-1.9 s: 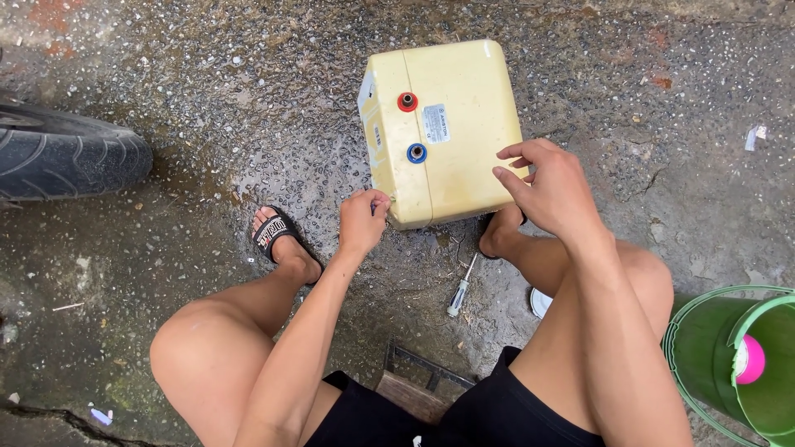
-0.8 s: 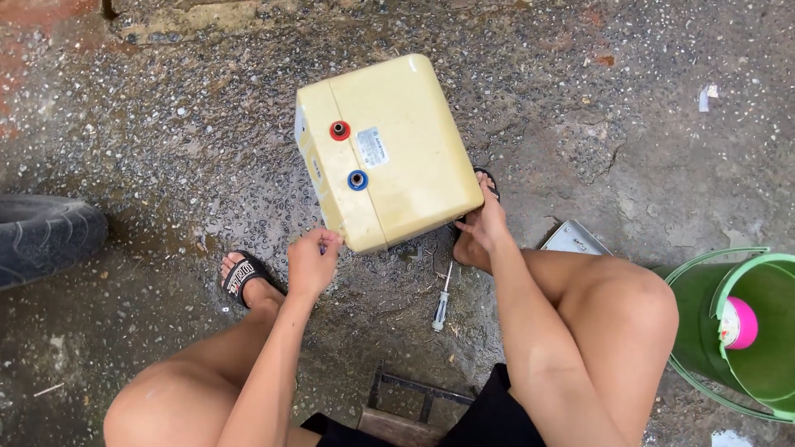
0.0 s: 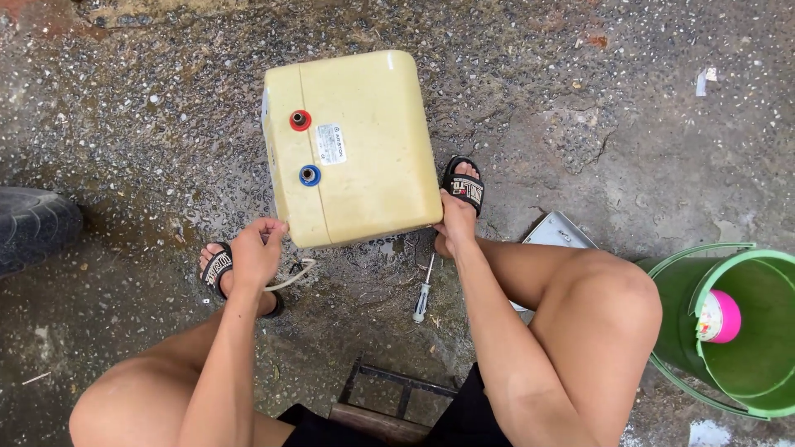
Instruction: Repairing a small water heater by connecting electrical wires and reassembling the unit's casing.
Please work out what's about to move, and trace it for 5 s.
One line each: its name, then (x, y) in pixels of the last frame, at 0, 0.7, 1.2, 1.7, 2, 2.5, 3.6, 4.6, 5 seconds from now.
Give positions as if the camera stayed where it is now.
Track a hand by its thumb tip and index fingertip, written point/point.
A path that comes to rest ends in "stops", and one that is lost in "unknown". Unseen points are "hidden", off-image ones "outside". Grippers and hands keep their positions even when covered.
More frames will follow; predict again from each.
cream water heater: (352, 149) (359, 154) (363, 151) stops
white power cable: (292, 278) (277, 281) (278, 280) (283, 287) (282, 286) (281, 288) (283, 245) (279, 258) (279, 230)

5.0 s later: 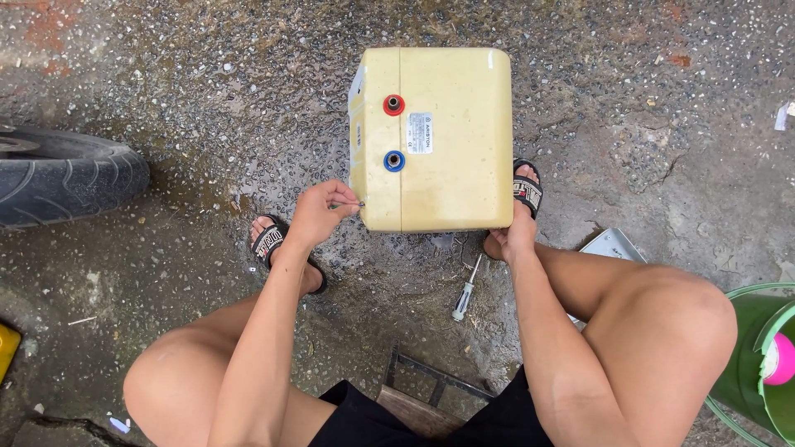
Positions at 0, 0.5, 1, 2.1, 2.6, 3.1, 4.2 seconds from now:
white power cable: (345, 204) (343, 204) (352, 211) (306, 248) (341, 232) (342, 208) (324, 266)

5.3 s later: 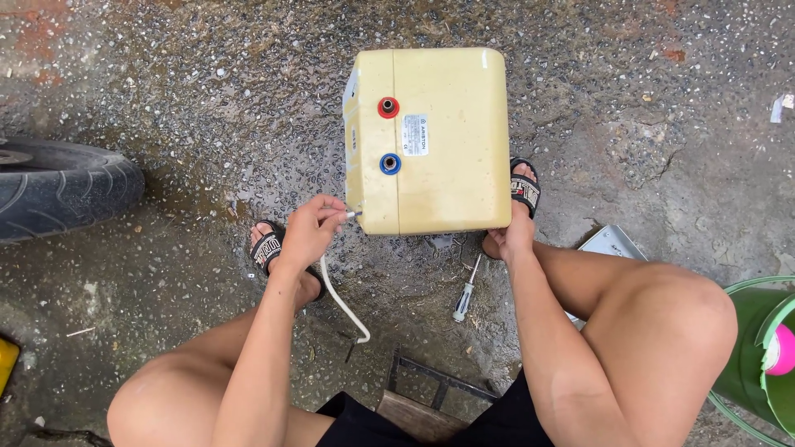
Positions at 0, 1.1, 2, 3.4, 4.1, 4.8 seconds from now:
white power cable: (333, 292) (336, 301) (340, 276) (339, 287) (346, 290) (337, 265)
left hand: (341, 215)/(345, 207) (358, 211)/(354, 216) (346, 217)/(348, 212) (344, 211)/(343, 217) (340, 208)/(341, 216) (347, 215)/(344, 217)
right hand: (512, 197)/(506, 208) (512, 197)/(506, 207) (495, 201)/(494, 206) (495, 204)/(494, 203) stops

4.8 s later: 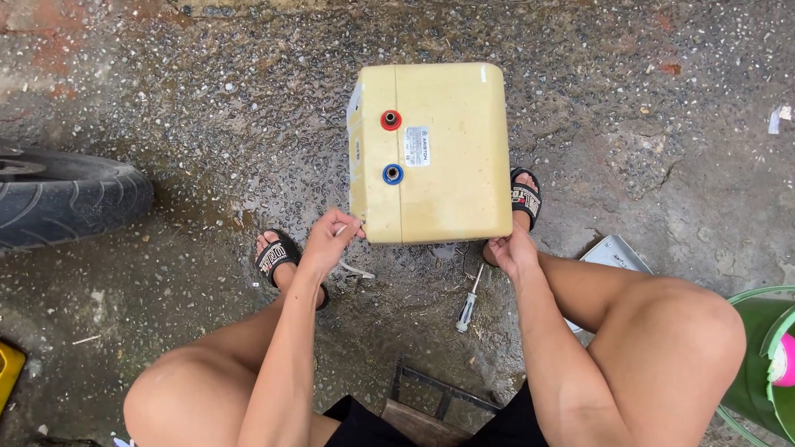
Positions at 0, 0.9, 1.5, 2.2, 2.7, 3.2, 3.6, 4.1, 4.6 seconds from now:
cream water heater: (430, 153) (430, 147) (437, 144) (457, 142) (434, 140) (470, 129) (455, 141) (451, 157) (454, 148)
white power cable: (348, 267) (347, 222) (373, 220) (468, 249) (375, 252) (403, 176) (331, 154) (326, 224) (322, 240)
thin metal screwdriver shaft: (477, 278) (477, 278) (477, 278) (477, 278) (477, 278) (477, 278) (477, 278) (486, 271) (499, 261)
clear screwdriver handle: (467, 312) (467, 312) (467, 312) (467, 312) (467, 312) (467, 312) (467, 312) (467, 312) (473, 275)
left hand: (359, 217)/(355, 220) (356, 218)/(358, 217) (387, 206)/(386, 213) (482, 234)/(474, 236) (382, 200)/(368, 204) (432, 174)/(409, 172) (400, 219)/(385, 210) (385, 244)/(375, 242) (367, 230)/(367, 226)
right hand: (507, 211)/(506, 215) (511, 190)/(511, 196) (519, 187)/(523, 195) (538, 129)/(555, 129) (476, 187)/(509, 190) (514, 210)/(513, 221) (431, 249)/(429, 251) (463, 273)/(469, 276) (493, 258)/(492, 257)

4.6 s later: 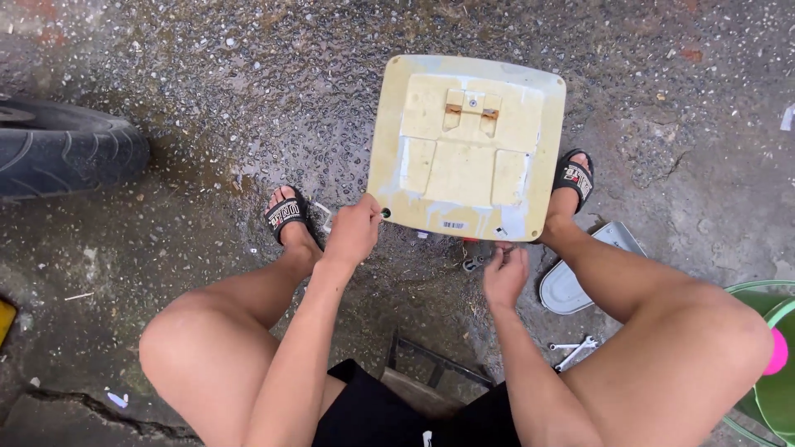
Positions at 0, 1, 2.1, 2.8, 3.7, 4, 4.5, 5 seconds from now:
white power cable: (328, 220) (335, 209) (325, 214) (328, 211) (328, 215) (329, 211) (329, 212) (327, 192)
thin metal screwdriver shaft: (503, 250) (437, 181) (406, 205) hidden (405, 201) (407, 203) (413, 196) (421, 194)
clear screwdriver handle: (477, 262) (491, 252) stops
left hand: (375, 212)/(374, 208) (390, 207)/(390, 211) (405, 215)/(404, 216) (404, 213)/(403, 220) (406, 214)/(406, 215) (406, 214)/(406, 216) (405, 214)/(405, 214) (396, 209)/(398, 211)
right hand: (498, 246)/(497, 245) (450, 187)/(438, 184) (432, 220)/(413, 215) (417, 204)/(401, 205) (431, 210)/(414, 211) (431, 209)/(414, 206) (421, 192)/(413, 197) (440, 197)/(426, 197)

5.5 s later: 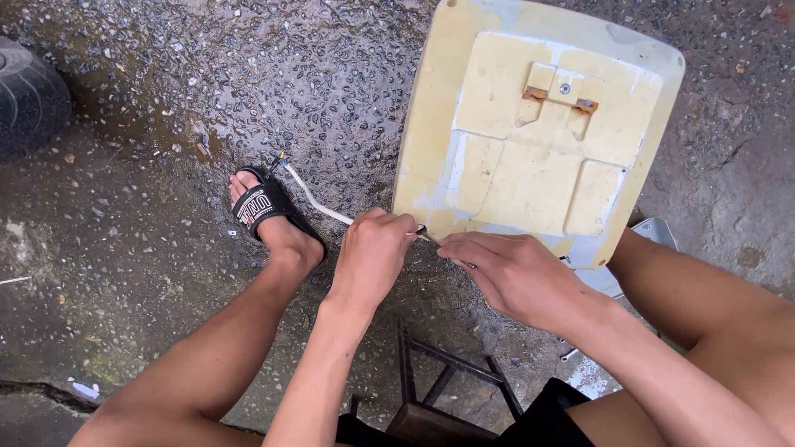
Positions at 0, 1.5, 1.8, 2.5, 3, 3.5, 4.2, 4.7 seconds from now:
cream water heater: (538, 132) (538, 132) (538, 132) (521, 131) (519, 117) (514, 97) outside outside
white power cable: (323, 209) (307, 163) (319, 206) (308, 218) (317, 198) (302, 178) (395, 5) (317, 51)
thin metal screwdriver shaft: (445, 250) (543, 248) (509, 282) (451, 295) stops
left hand: (408, 237)/(412, 237) (396, 217)/(396, 219) (402, 216)/(397, 216) (398, 217)/(392, 214) (414, 211)/(401, 204) (403, 185)/(385, 181) (421, 28)/(405, 35) (400, 23)/(406, 1)
right hand: (466, 258)/(445, 256) (565, 249)/(552, 241) (515, 278)/(510, 280) (625, 222)/(564, 212) (597, 120)/(542, 129) (582, 118)/(536, 130) (557, 102)/(532, 110) (512, 84)/(497, 98)

